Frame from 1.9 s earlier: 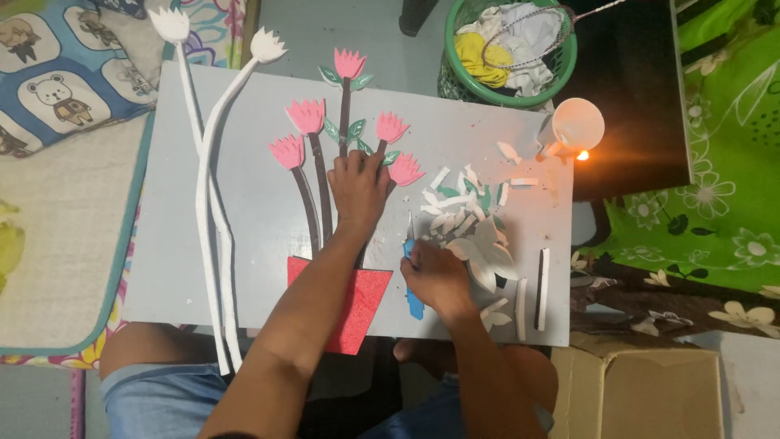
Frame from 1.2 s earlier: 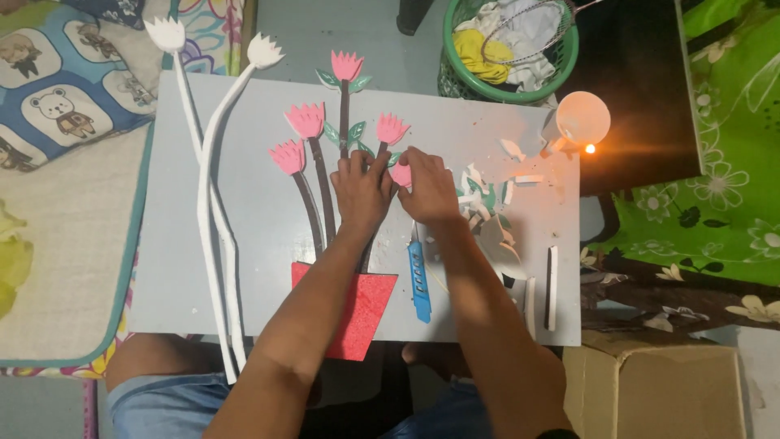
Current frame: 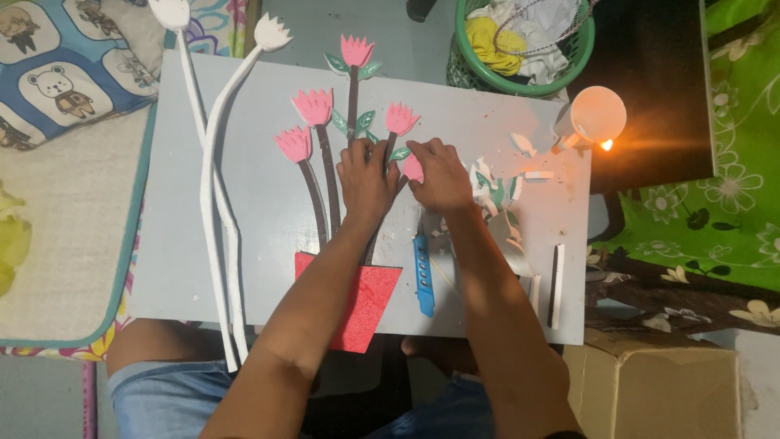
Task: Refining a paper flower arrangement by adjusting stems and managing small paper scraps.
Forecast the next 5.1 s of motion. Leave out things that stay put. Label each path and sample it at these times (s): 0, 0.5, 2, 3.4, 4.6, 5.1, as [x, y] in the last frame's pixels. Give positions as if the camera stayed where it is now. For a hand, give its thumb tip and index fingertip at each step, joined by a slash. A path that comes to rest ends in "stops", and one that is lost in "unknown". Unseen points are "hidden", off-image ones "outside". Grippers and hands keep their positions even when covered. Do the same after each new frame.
left hand: [392, 163]/[385, 147] [391, 164]/[386, 147] [391, 164]/[386, 147] [315, 217]/[303, 233] [334, 199]/[319, 233] [333, 199]/[319, 232]

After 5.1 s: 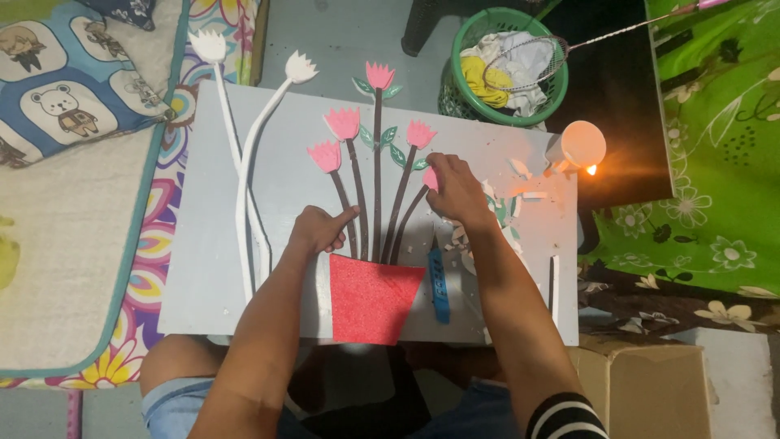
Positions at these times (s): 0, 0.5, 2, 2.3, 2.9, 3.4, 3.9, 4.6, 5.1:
right hand: [431, 192]/[430, 161] [430, 193]/[428, 159] [420, 193]/[421, 163] [426, 180]/[431, 156] [401, 177]/[412, 181] [404, 172]/[413, 180] [407, 175]/[416, 178] [417, 171]/[420, 179] [425, 182]/[434, 157]

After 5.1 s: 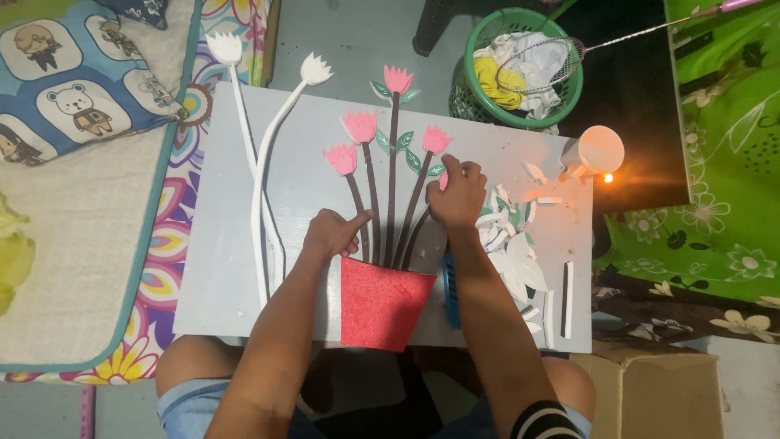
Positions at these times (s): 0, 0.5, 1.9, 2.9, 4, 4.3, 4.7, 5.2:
left hand: [368, 215]/[355, 243] [370, 214]/[356, 244] [351, 209]/[345, 242] [426, 178]/[402, 180] [427, 176]/[404, 180] [431, 173]/[410, 171] [423, 173]/[416, 163] [423, 171]/[428, 157]
right hand: [434, 185]/[444, 161] [433, 181]/[448, 160] [430, 270]/[434, 264] [435, 265]/[441, 281] [434, 268]/[433, 263] stops

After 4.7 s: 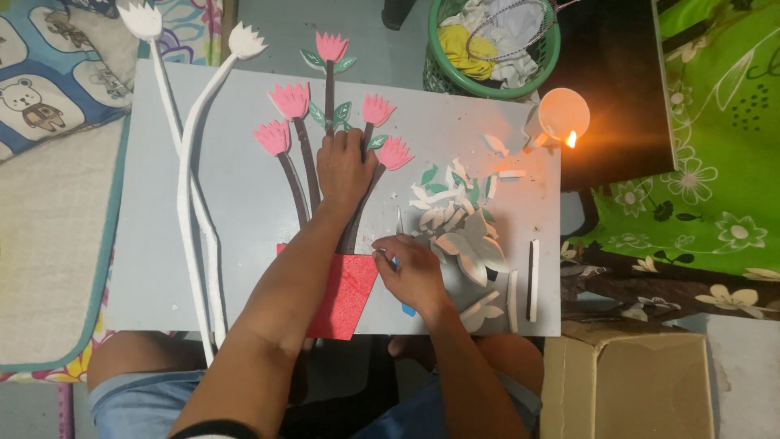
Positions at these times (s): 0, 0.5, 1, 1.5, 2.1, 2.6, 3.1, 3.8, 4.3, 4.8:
left hand: [369, 152]/[359, 141] [369, 150]/[372, 134] [367, 217]/[358, 194] [359, 206]/[353, 195] [355, 209]/[362, 191] [355, 209]/[363, 190] [355, 205]/[362, 188] [353, 205]/[365, 183] stops
right hand: [377, 253]/[375, 247] [378, 252]/[375, 249] [377, 254]/[375, 248] [371, 255]/[370, 249] [382, 255]/[392, 254] [390, 261]/[395, 257] [391, 269]/[403, 270] [390, 269]/[405, 282] [395, 266]/[413, 283] [468, 187]/[466, 182]

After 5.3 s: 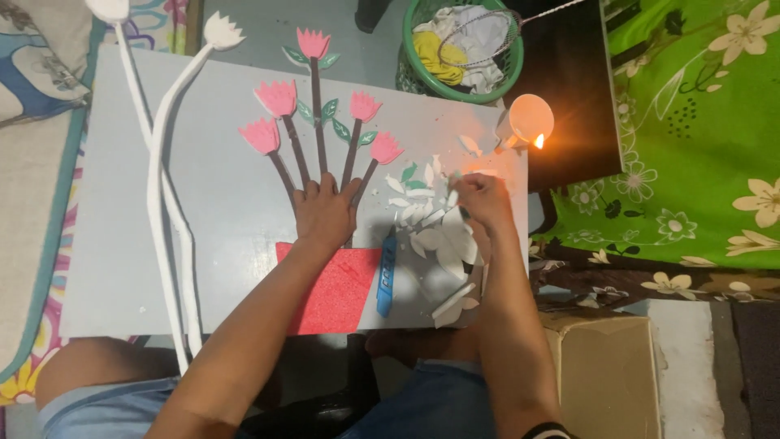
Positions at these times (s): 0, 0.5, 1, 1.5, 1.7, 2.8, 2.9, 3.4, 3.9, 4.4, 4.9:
green leaf cutout with white veins: [456, 182] [458, 144] [448, 195] [422, 230] [432, 232] [476, 218] [477, 216] [499, 206] [511, 206] stops
green and white leaf cutout: hidden hidden hidden hidden hidden hidden hidden hidden [449, 161] [474, 160] [487, 169]
left hand: [349, 207]/[357, 184] [347, 206]/[354, 183] [349, 207]/[355, 187] [350, 206]/[355, 187] [348, 205]/[353, 188] [416, 212]/[415, 204] [407, 202]/[406, 198] [434, 176]/[443, 160] [448, 167]/[451, 159] [476, 165]/[473, 159] [478, 177]/[485, 165]
right hand: [453, 185]/[457, 185] [462, 152]/[459, 144] [460, 196]/[464, 170] [428, 236]/[423, 218] [445, 236]/[434, 218] [475, 226]/[473, 204] [476, 224]/[476, 203] [501, 212]/[508, 192] [511, 213]/[523, 195] stops

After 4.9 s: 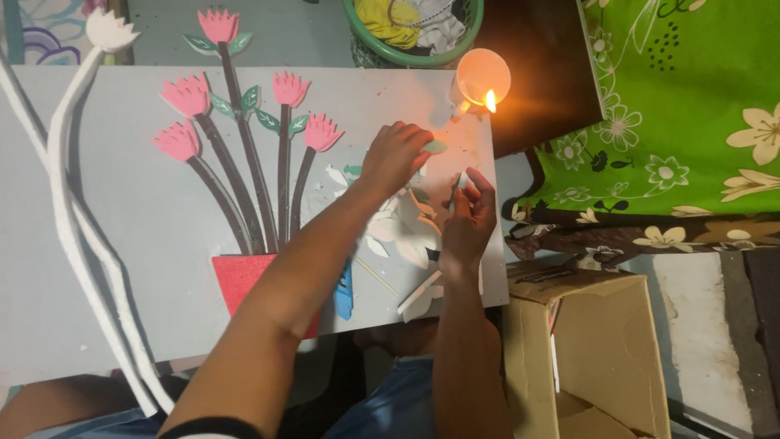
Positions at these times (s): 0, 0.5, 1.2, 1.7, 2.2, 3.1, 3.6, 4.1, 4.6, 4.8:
green leaf cutout with white veins: [459, 185] [440, 187] [433, 185] [405, 199] [405, 200] [411, 203] [424, 199] [437, 195] [442, 195] [449, 196]
green and white leaf cutout: [433, 146] [370, 149] [358, 143] stops
left hand: [425, 155]/[431, 141] [368, 161]/[371, 138] [375, 171]/[370, 166] [338, 200]/[337, 189] [339, 191]/[343, 190] [334, 174]/[332, 166] [346, 168]/[345, 182] [387, 154]/[393, 148] [405, 164]/[428, 152] [413, 160]/[417, 158]
right hand: [460, 189]/[470, 170] [445, 194]/[454, 171] [436, 196]/[441, 169] [407, 212]/[398, 188] [412, 204]/[401, 181] [424, 204]/[410, 180] [438, 200]/[427, 174] [448, 196]/[444, 170] [453, 198]/[451, 170] [462, 196]/[459, 170]

